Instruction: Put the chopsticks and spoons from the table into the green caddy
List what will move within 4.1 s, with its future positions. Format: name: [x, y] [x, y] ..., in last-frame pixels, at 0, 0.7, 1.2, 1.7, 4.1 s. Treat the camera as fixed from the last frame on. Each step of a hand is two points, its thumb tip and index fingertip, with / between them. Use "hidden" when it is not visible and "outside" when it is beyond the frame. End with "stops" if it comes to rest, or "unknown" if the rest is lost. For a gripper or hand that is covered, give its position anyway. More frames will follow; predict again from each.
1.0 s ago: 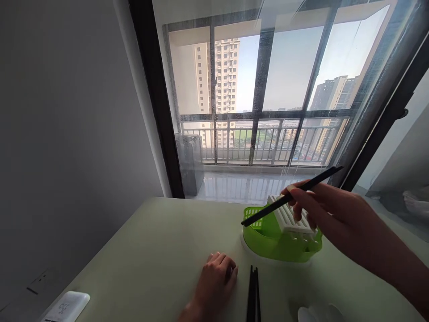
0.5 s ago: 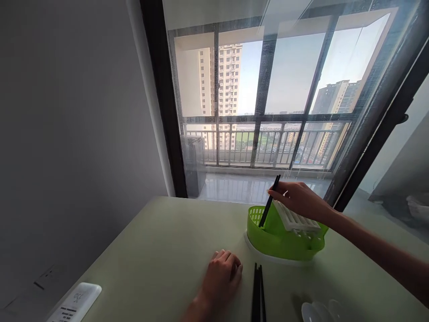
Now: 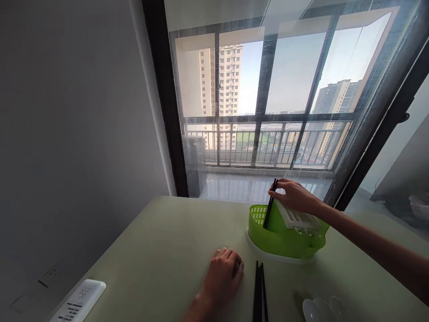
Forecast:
pair of black chopsticks: [264, 293] [264, 295] [274, 294] [283, 293] [238, 252]
left hand: [240, 264]/[241, 268] [240, 264]/[241, 268] [241, 264]/[242, 269] [241, 264]/[242, 269] [248, 269]/[253, 270]
right hand: [269, 191]/[270, 192] [272, 296]/[270, 305] unknown

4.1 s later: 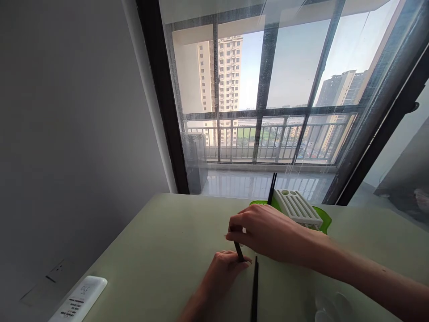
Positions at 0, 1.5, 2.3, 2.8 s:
pair of black chopsticks: [238, 248] [265, 202] [269, 197] [269, 197]
pair of black chopsticks: [255, 291] [255, 291] [257, 285] [240, 261]
left hand: [248, 265]/[253, 266] [243, 254]/[244, 252] [266, 316]/[255, 291] [236, 270]/[234, 266]

